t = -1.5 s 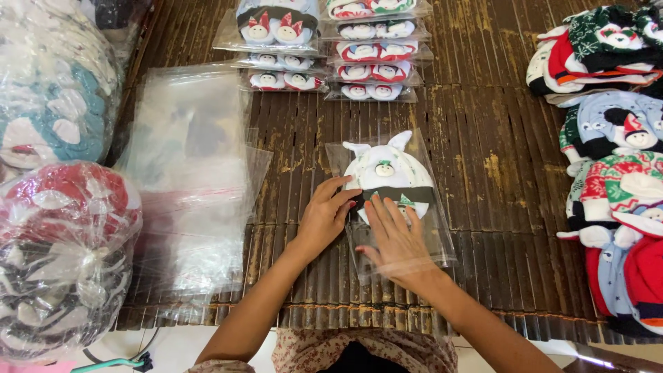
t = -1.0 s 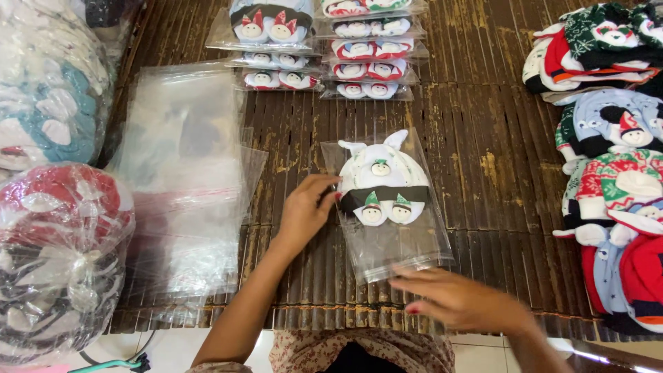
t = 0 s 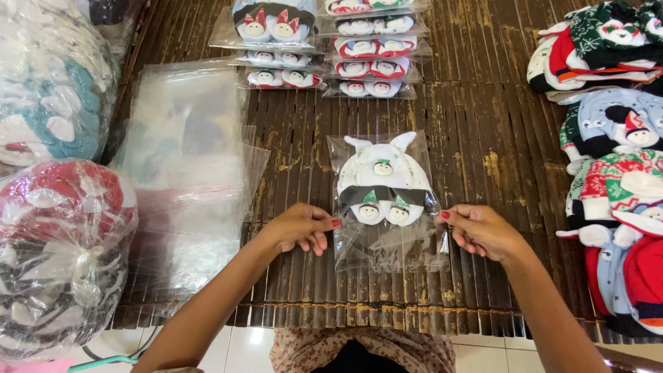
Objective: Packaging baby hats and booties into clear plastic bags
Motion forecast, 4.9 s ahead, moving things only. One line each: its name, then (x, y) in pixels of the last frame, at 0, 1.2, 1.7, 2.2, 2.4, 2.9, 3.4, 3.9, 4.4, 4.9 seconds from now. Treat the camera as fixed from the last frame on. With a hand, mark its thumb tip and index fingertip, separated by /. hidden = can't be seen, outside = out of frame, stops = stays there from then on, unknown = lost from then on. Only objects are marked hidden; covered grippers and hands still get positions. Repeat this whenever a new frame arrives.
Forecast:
white baby hat and booties set in clear bag: (384, 186) (384, 178) (385, 176) (390, 175) (410, 172) (480, 114) (462, 77) (459, 71) stops
left hand: (334, 224)/(334, 226) (338, 222)/(337, 209) (339, 194)/(337, 192) (345, 194)/(346, 183) (361, 190)/(369, 187) (445, 150)/(440, 123) (419, 213)/(423, 178) (397, 233)/(401, 207) (396, 237)/(403, 208) (392, 237)/(399, 210)
right hand: (447, 213)/(443, 221) (437, 213)/(435, 207) (433, 194)/(433, 195) (429, 203)/(431, 175) (454, 205)/(443, 187) (517, 160)/(507, 139) (504, 109)/(493, 90) (491, 117)/(492, 107) (597, 218)/(653, 181) (600, 198)/(632, 184)

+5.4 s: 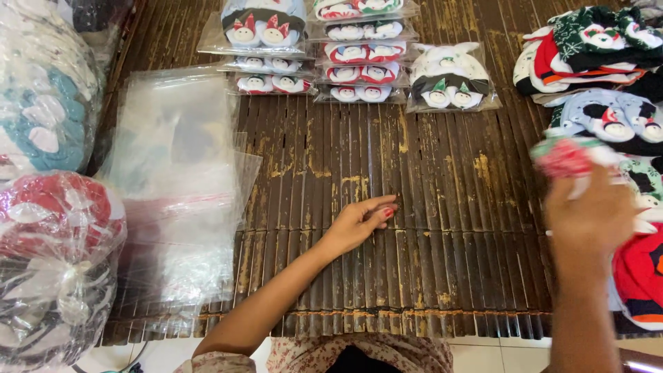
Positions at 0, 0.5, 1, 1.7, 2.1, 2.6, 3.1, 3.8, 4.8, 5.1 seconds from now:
red and green patterned baby hat: (572, 163) (401, 204) (394, 206) (374, 201) (376, 202) (377, 200) (372, 193) stops
red and green patterned bootie: hidden (392, 222) (362, 205) (362, 205) (362, 205) (362, 205) (362, 205) (362, 205) (345, 196) (342, 192)
red and green patterned bootie: hidden (425, 201) (421, 198) (397, 196) (419, 184) (441, 186) (456, 192) stops
left hand: (386, 216)/(394, 195) (375, 203)/(369, 170) (350, 191)/(349, 192) (342, 182)/(341, 182) (341, 180)/(338, 180) (343, 179)/(338, 177) (337, 177)/(337, 175) (349, 193)/(358, 171) (349, 180)/(335, 145) (329, 168)/(318, 139)
right hand: (573, 176)/(595, 168) (376, 249)/(368, 227) (447, 176)/(451, 180) (388, 200)/(400, 181) (419, 188)/(422, 173) (437, 179)/(434, 173) (399, 174)/(400, 172) (397, 175)/(403, 170) (370, 205)/(361, 190) (359, 235)/(351, 201)

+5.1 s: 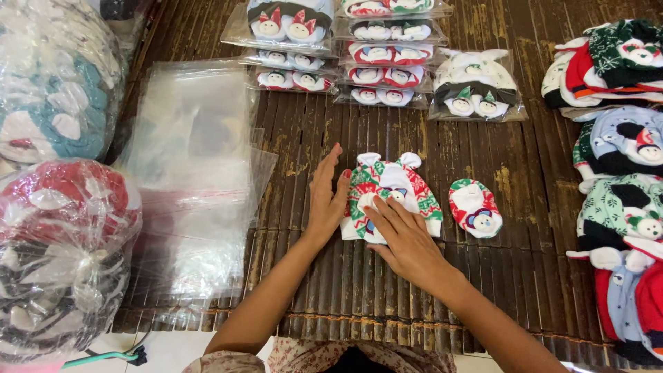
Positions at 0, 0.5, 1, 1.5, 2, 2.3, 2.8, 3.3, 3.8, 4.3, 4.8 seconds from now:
red and green patterned baby hat: (391, 200) (391, 200) (386, 199) (388, 192) (391, 186) (391, 190) (386, 195) stops
red and green patterned bootie: (372, 212) (418, 187) (403, 198) (425, 192) (386, 223) (382, 228) (366, 240) (366, 240) (361, 242) stops
left hand: (346, 174)/(337, 144) (389, 237)/(383, 222) (370, 228)/(372, 218) (373, 201)/(375, 195) (370, 196)/(371, 191) (384, 205)/(386, 205) (348, 193)/(347, 170) (375, 203)/(373, 171) (360, 197)/(374, 183) (355, 192)/(369, 180) (358, 192)/(369, 180)
right hand: (372, 245)/(366, 209) (434, 200)/(430, 174) (411, 222)/(402, 198) (432, 203)/(431, 180) (392, 239)/(382, 225) (387, 229)/(386, 216) (380, 256)/(375, 233) (373, 252)/(378, 236) (372, 251)/(363, 238) (371, 253)/(363, 243) (371, 245)/(370, 231)

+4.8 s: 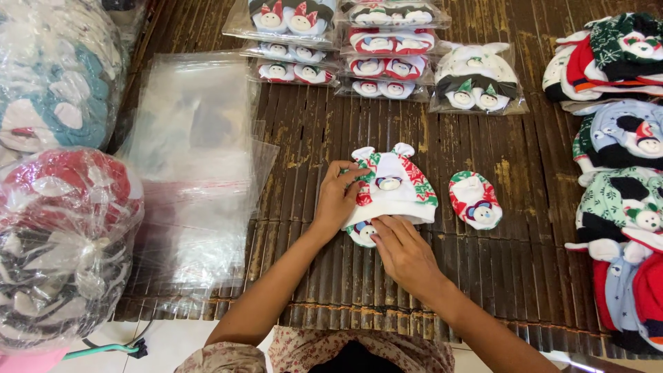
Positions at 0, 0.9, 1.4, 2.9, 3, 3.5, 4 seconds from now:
red and green patterned bootie: (362, 232) (370, 232) (380, 232) (386, 239) stops
red and green patterned bootie: (476, 200) (476, 200) (476, 200) (398, 233) (397, 229) (400, 226) (403, 224)
left hand: (359, 183)/(370, 171) (355, 180)/(370, 172) (385, 205)/(381, 203) (389, 204)/(391, 202) (390, 204)/(394, 202) (392, 211)/(408, 191) (393, 210)/(412, 197)
right hand: (371, 235)/(370, 222) (364, 244)/(364, 213) (383, 241)/(384, 225) (396, 248)/(391, 236) (397, 244)/(391, 232) (412, 241)/(400, 215) (416, 238)/(402, 216)

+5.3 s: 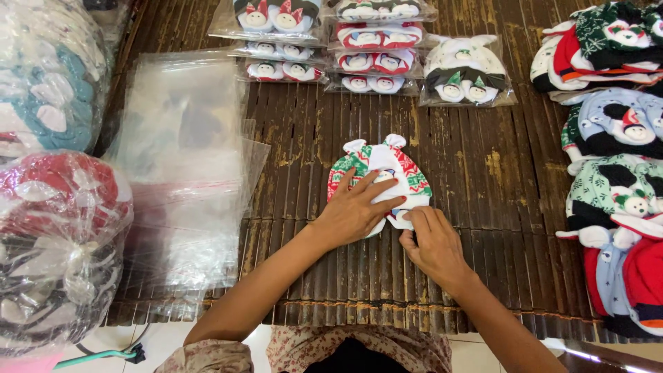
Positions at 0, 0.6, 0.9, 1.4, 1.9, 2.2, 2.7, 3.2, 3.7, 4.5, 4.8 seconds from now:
red and green patterned bootie: (374, 228) (374, 228) (374, 228) (374, 228) (374, 228) (374, 228) (374, 228) (348, 224) (343, 223) (333, 229) (333, 229)
left hand: (383, 210)/(402, 199) (384, 211)/(399, 201) (392, 235)/(400, 223) (409, 236)/(409, 232) (405, 238)/(412, 236) (372, 212)/(381, 208) (347, 220)/(355, 207) (340, 218)/(356, 212) (339, 217)/(357, 211) (322, 215)/(330, 209) (330, 194)/(331, 182)
right hand: (411, 227)/(405, 217) (407, 235)/(404, 224) (437, 190)/(437, 186) (421, 194)/(421, 190) (425, 193)/(423, 189) (424, 192)/(415, 188) (395, 211)/(388, 207) (362, 231)/(358, 228) (358, 236)/(352, 231) (372, 218)/(361, 195) (368, 220)/(360, 194)

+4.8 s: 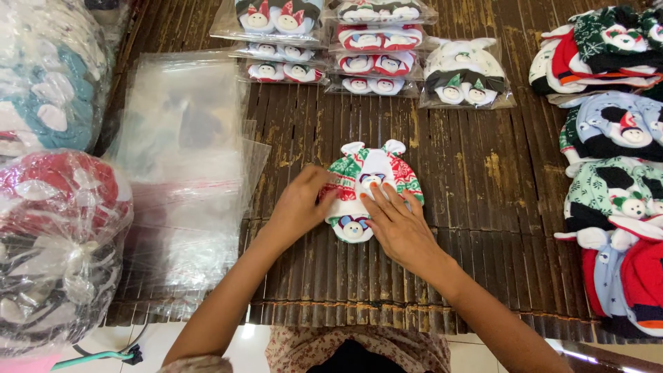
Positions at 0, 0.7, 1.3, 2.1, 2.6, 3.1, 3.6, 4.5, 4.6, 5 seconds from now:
empty clear plastic bag: hidden hidden hidden hidden hidden hidden (188, 140) (337, 155) (334, 153) (329, 147)
left hand: (332, 195)/(333, 183) (327, 157)/(328, 159) (341, 155)/(346, 130) (368, 154)/(359, 127) (370, 219)/(373, 208) (314, 183)/(318, 189) (211, 160)/(209, 158) (353, 205)/(351, 202) (341, 193)/(342, 192) (353, 203)/(352, 198)
right hand: (369, 221)/(362, 195) (328, 211)/(322, 201) (352, 208)/(340, 200) (420, 184)/(408, 163) (410, 203)/(404, 197) (406, 210)/(402, 208) (401, 208)/(397, 207) (397, 178)/(396, 192) (410, 177)/(403, 187) (404, 190)/(416, 194)

